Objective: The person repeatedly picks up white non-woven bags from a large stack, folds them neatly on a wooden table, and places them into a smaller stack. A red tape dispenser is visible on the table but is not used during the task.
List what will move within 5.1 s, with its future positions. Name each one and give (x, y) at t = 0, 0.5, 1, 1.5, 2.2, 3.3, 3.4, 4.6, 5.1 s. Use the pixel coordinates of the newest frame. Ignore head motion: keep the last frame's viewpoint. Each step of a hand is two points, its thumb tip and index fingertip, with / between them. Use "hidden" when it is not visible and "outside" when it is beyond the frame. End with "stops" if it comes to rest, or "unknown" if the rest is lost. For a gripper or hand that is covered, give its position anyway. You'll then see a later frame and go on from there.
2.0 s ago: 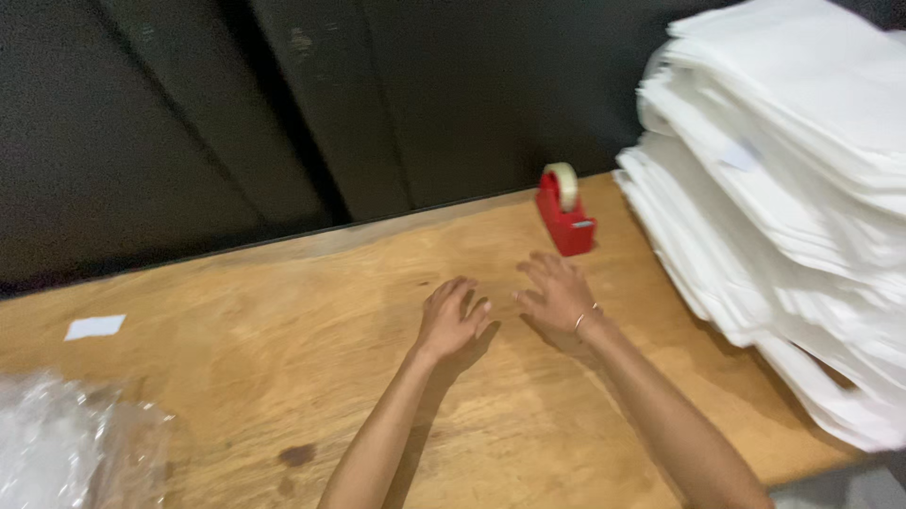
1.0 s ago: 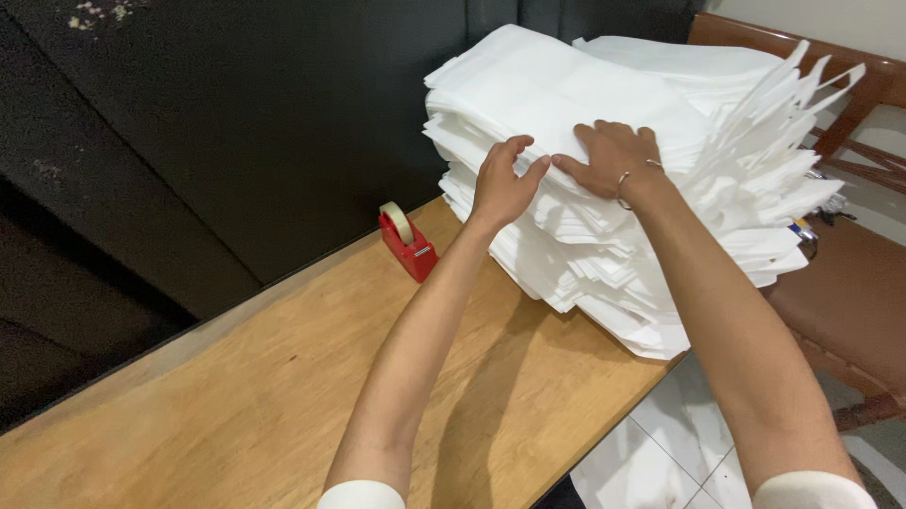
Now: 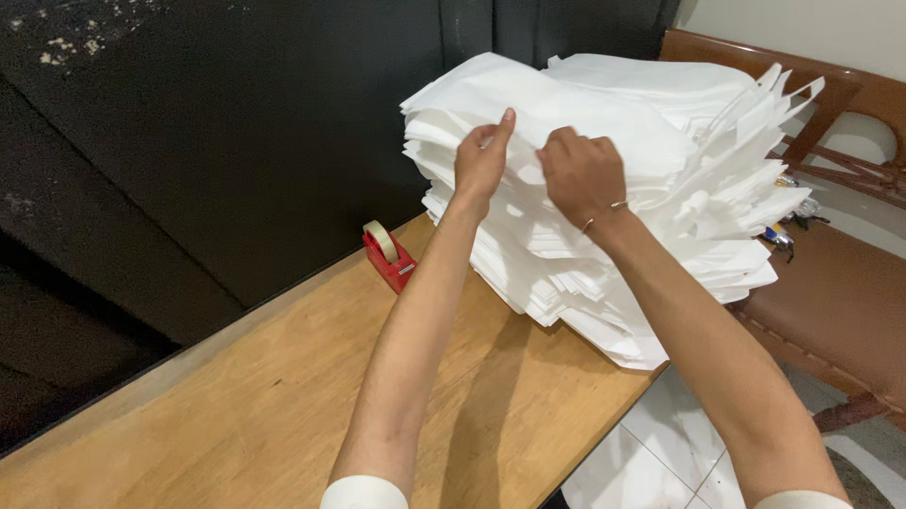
white non-woven bag: (538, 113) (520, 111) (483, 94) (515, 70) (384, 273) (337, 455) (332, 452) (251, 354) (274, 375)
left hand: (512, 115)/(497, 135) (463, 100)/(447, 88) (416, 99)/(362, 70) (402, 52)/(364, 18) (293, 257)/(281, 209) (278, 389)/(256, 363) (274, 382)/(260, 360) (239, 395)/(204, 407) (247, 410)/(251, 395)
right hand: (542, 159)/(556, 164) (582, 174)/(560, 127) (520, 240)/(555, 127) (535, 183)/(575, 151) (419, 210)/(420, 147) (360, 356)/(361, 332) (355, 351)/(358, 331) (337, 354)/(357, 344) (351, 469)/(309, 414)

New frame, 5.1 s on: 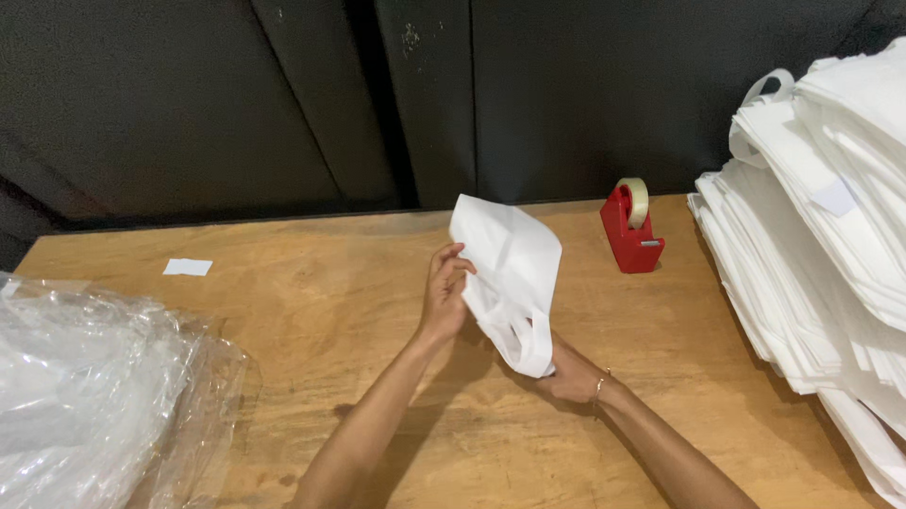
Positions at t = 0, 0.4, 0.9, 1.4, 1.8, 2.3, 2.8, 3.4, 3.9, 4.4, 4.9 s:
white non-woven bag: (510, 276) (509, 270) (498, 310) (492, 305) (496, 302) (512, 323) (514, 326) (558, 300) stops
white non-woven bag: (864, 88) (864, 88) (864, 88) (864, 88) (864, 88) (864, 88) (864, 88) (864, 88) (864, 88) outside outside
left hand: (461, 290)/(472, 280) (583, 314)/(592, 305) (522, 334)/(519, 302) (493, 303)/(470, 283) (498, 296)/(470, 275) (512, 312)/(488, 291) (521, 306)/(501, 282) (838, 218)/(834, 169) (904, 206)/outside outside/(860, 132) (898, 108)/(838, 82)
right hand: (519, 389)/(506, 323) (471, 377)/(462, 358) (559, 322)/(565, 296) (536, 336)/(555, 316) (529, 417)/(512, 395) (549, 343)/(558, 325) (533, 320)/(538, 299) outside outside outside outside

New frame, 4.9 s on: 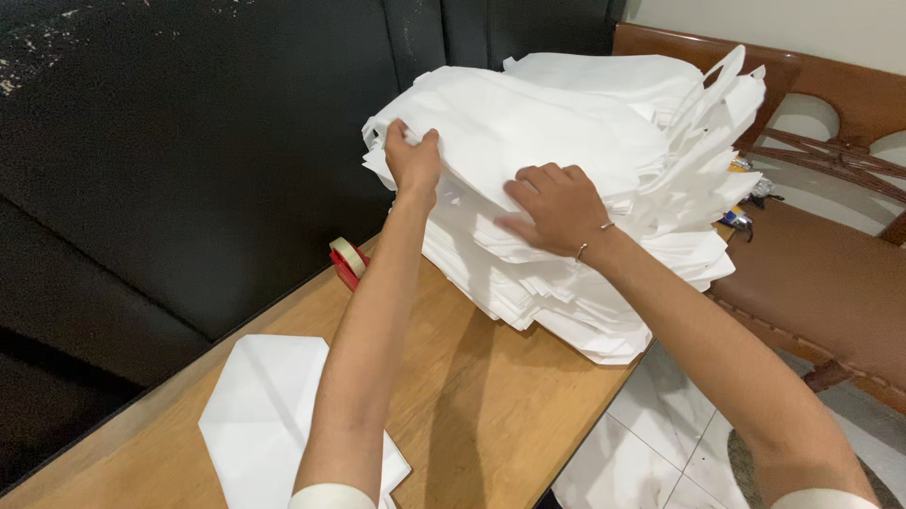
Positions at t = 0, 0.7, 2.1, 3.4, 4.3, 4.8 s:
white non-woven bag: (510, 127) (494, 106) (246, 362) (257, 445) (274, 449) (263, 454)
left hand: (440, 131)/(405, 123) (399, 110)/(370, 117) (247, 372)/(292, 359) (253, 471)/(226, 452) (265, 484)/(230, 460) (302, 449)/(279, 421)
right hand: (504, 223)/(512, 195) (587, 140)/(576, 108) (330, 301)/(313, 249) (382, 499)/(373, 496) (357, 433)/(359, 399) (335, 464)/(329, 421)

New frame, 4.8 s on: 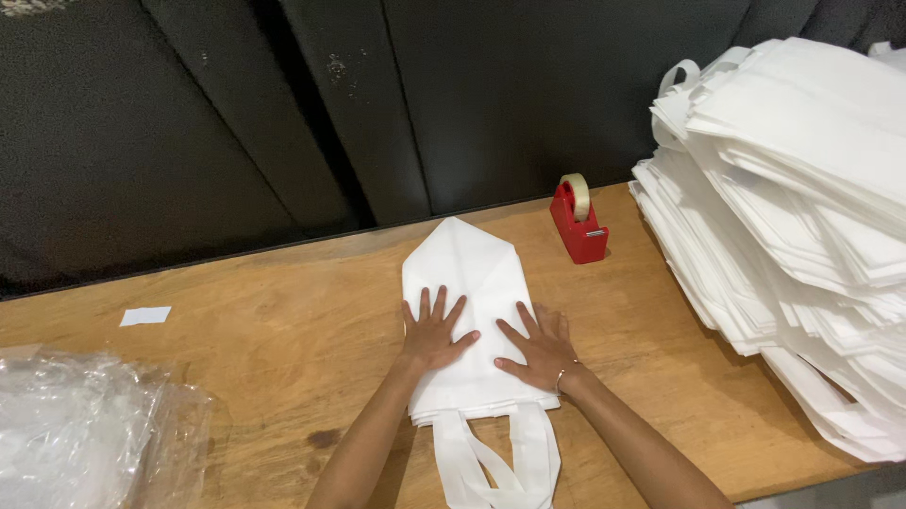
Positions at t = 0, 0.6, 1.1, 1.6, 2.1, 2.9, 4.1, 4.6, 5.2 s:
white non-woven bag: (807, 102) (807, 102) (807, 102) (807, 102) (807, 102) (807, 102) outside outside outside
left hand: (478, 338)/(463, 307) (480, 340)/(464, 305) (464, 316)/(439, 289) (449, 312)/(433, 295) (462, 308)/(444, 289) (747, 210)/(737, 179) (751, 214)/(775, 161) (747, 221)/(771, 173) (782, 187)/(762, 142)
right hand: (495, 366)/(499, 330) (481, 504)/(495, 491) (487, 325)/(501, 296) (510, 310)/(509, 288) (479, 320)/(486, 298) (848, 213)/(885, 186) outside outside outside

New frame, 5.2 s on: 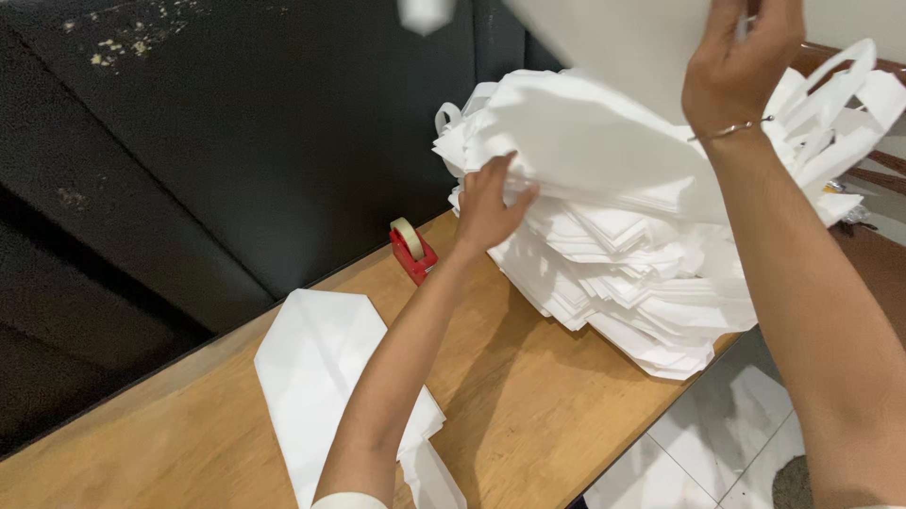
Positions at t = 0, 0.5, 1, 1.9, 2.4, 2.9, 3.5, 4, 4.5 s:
white non-woven bag: (623, 42) (413, 278) (320, 367) (311, 394) (310, 403) (316, 402) (291, 422) (331, 384) (331, 384)
left hand: (536, 192)/(515, 157) (328, 247)/(325, 207) (288, 370)/(279, 363) (289, 402)/(272, 375) (290, 400)/(270, 378) (302, 396)/(277, 388) (334, 400)/(313, 379) (424, 287)/(406, 259) (561, 189)/(561, 163)
right hand: outside/(735, 12) (491, 190)/(513, 184) (419, 317)/(365, 358) (409, 472)/(420, 409) (421, 487)/(410, 459) (386, 385)/(392, 357) (369, 420)/(367, 384) (536, 180)/(540, 156) (599, 197)/(616, 171)

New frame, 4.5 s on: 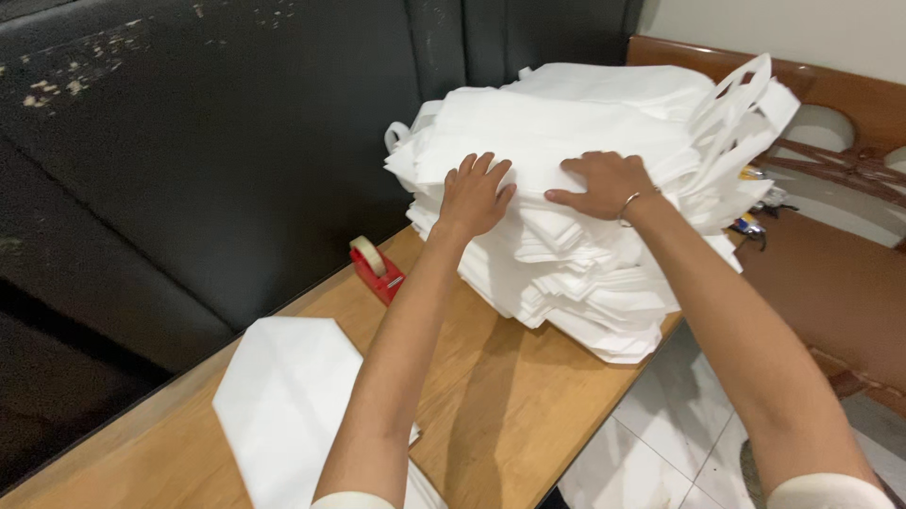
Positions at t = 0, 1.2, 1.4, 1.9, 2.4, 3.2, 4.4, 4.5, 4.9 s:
white non-woven bag: (552, 134) (549, 132) (545, 129) (538, 109) (493, 63) (491, 71) (347, 222) (341, 273) (299, 324)
left hand: (513, 194)/(510, 170) (520, 204)/(511, 171) (500, 172)/(503, 158) (457, 157)/(461, 151) (405, 87)/(396, 47) (425, 136)/(400, 96) (249, 184)/(239, 168) (245, 209)/(233, 192) (235, 363)/(215, 341)
right hand: (547, 199)/(561, 174) (577, 181)/(581, 187) (582, 159)/(588, 170) (626, 129)/(609, 100) (584, 131)/(612, 134) (562, 69)/(554, 27) (420, 201)/(431, 152) (398, 225)/(404, 169) (315, 278)/(330, 267)

